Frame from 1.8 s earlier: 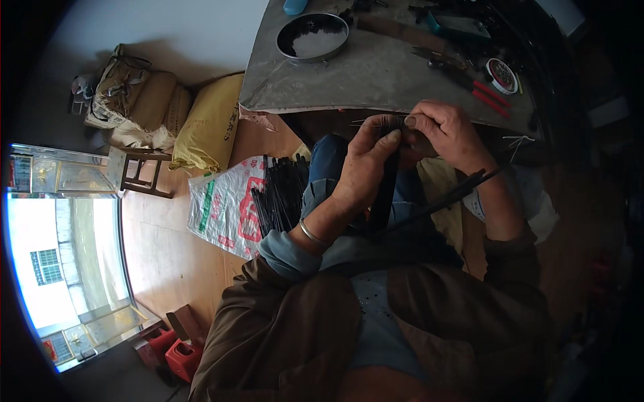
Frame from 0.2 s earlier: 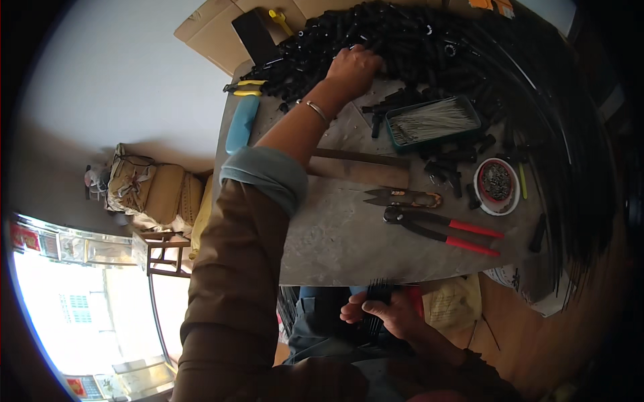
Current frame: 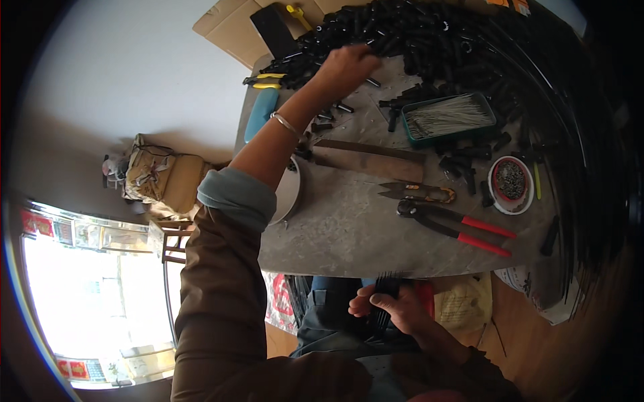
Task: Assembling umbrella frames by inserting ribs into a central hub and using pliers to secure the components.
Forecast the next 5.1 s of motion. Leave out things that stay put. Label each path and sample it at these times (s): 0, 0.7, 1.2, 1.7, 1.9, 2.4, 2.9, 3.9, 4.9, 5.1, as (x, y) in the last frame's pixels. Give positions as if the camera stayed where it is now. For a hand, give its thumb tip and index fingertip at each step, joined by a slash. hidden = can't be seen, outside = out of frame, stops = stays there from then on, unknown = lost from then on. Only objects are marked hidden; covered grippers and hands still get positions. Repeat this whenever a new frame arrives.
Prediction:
bundle of black umbrella ribs: (382, 305) (371, 318) (323, 341) (316, 344) (318, 344) (319, 344) (322, 347) (323, 341) (319, 347) (321, 349)
black plastic umbrella hub: (368, 55) (352, 160) (290, 283) (284, 289) (282, 290) (278, 293) (278, 299) (279, 309) (277, 320) (277, 324)
left hand: (372, 68)/(371, 64) (361, 170)/(371, 158) (291, 281)/(301, 271) (287, 290)/(295, 278) (288, 292)/(293, 282) (290, 295)/(295, 290) (285, 298)/(299, 290) (301, 313)/(303, 303) (291, 324)/(298, 311) (293, 329)/(299, 317)
right hand: (372, 297)/(359, 292) (366, 302)/(353, 300) (317, 319)/(313, 315) (307, 326)/(305, 316) (308, 326)/(306, 316) (310, 327)/(310, 318) (313, 326)/(313, 322) (315, 323)/(319, 313) (317, 327)/(323, 325) (316, 328)/(322, 325)

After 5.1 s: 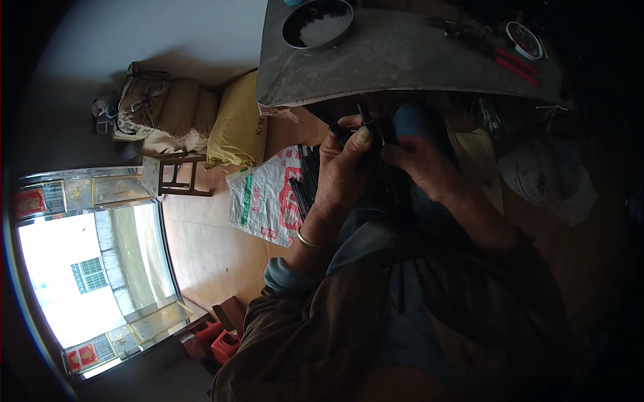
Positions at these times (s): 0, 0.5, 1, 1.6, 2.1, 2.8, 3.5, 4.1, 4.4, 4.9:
bundle of black umbrella ribs: (389, 176) (391, 174) (392, 175) (392, 180) (389, 180) (394, 170) (399, 178) (406, 165) (381, 156) (380, 155)
black plastic umbrella hub: (340, 132) (339, 118) (366, 85) (361, 88) (355, 92) (364, 92) (371, 95) (387, 76) (376, 71) (370, 74)
left hand: (363, 131)/(368, 118) (333, 112)/(354, 105) (363, 71)/(382, 73) (356, 81)/(373, 69) (343, 85)/(366, 71) (379, 130)/(372, 109) (375, 131)/(381, 107) (397, 227)/(421, 159) (378, 104)/(367, 86) (375, 107)/(369, 92)
right hand: (379, 151)/(380, 159) (372, 142)/(370, 116) (377, 140)/(375, 128) (375, 137)/(377, 129) (372, 136)/(372, 128) (382, 140)/(381, 134) (387, 137)/(375, 135) (396, 112)/(386, 112) (380, 110)/(374, 103) (381, 120)/(384, 113)

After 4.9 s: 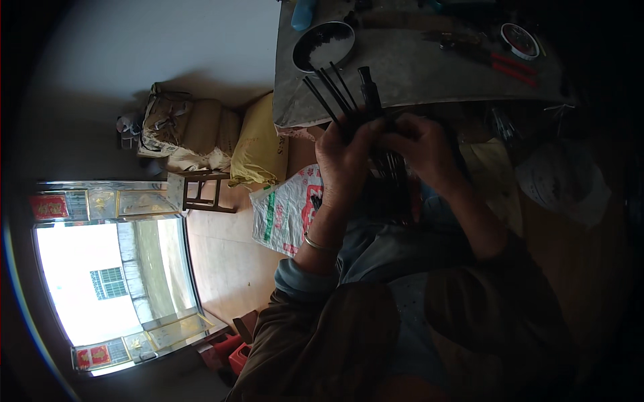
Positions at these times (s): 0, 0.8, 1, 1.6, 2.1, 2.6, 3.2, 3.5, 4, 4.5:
black plastic umbrella hub: (370, 93) (361, 101) (354, 101) (362, 105) (374, 96) (381, 98) (362, 91) (357, 93) (367, 99) (357, 93)
left hand: (376, 124)/(371, 110) (374, 125)/(371, 114) (365, 123)/(366, 111) (367, 128)/(373, 121) (375, 119)/(391, 111) (380, 116)/(405, 118) (361, 106)/(382, 109) (359, 109)/(383, 112) (375, 122)/(388, 113) (360, 112)/(381, 118)
right hand: (384, 136)/(387, 129) (370, 139)/(382, 146) (368, 142)/(381, 149) (376, 141)/(378, 139) (381, 147)/(375, 122) (386, 145)/(380, 130) (387, 120)/(390, 103) (397, 126)/(396, 129) (418, 105)/(418, 108) (489, 66)/(498, 62)

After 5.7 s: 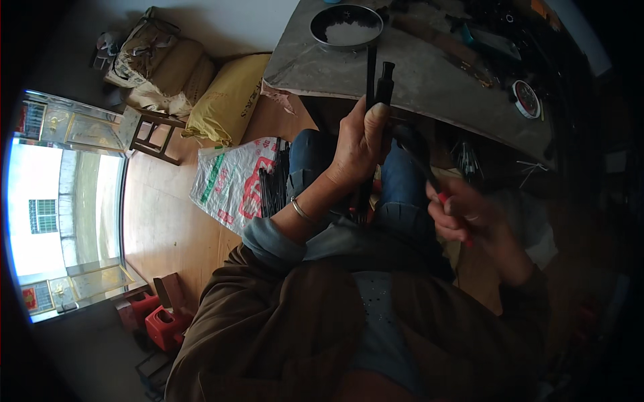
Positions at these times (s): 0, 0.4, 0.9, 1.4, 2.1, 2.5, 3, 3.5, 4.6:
black plastic umbrella hub: (384, 86) (377, 92) (379, 96) (381, 99) (388, 99) (384, 97) (392, 96) (376, 92) (377, 95)
red-handled pliers: (433, 183) (420, 195) (426, 197) (412, 211) (431, 192) (421, 191) (444, 172) (416, 114) (412, 115)
left hand: (378, 101)/(389, 115) (364, 101)/(383, 128) (370, 110)/(389, 132) (367, 112)/(389, 137) (372, 109)/(396, 134) (369, 108)/(395, 136) (381, 108)/(400, 132) (363, 104)/(392, 122) (374, 107)/(391, 126)
right hand: (436, 205)/(434, 197) (441, 202)/(426, 219) (445, 227)/(434, 233) (441, 218)/(424, 258) (429, 206)/(415, 206) (411, 211)/(416, 228) (444, 195)/(455, 198) (378, 147)/(392, 130) (387, 139)/(397, 125)

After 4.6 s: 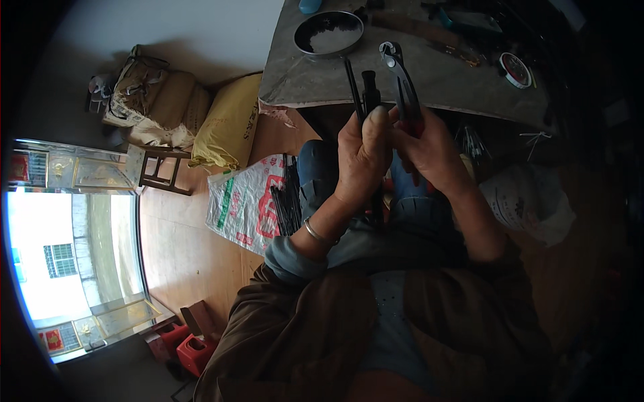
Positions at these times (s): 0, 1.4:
bundle of black umbrella ribs: (375, 169) (360, 170)
black plastic umbrella hub: (371, 94) (357, 95)
red-handled pliers: (409, 109) (431, 147)
right hand: (389, 136)/(396, 120) (440, 167)/(434, 146)

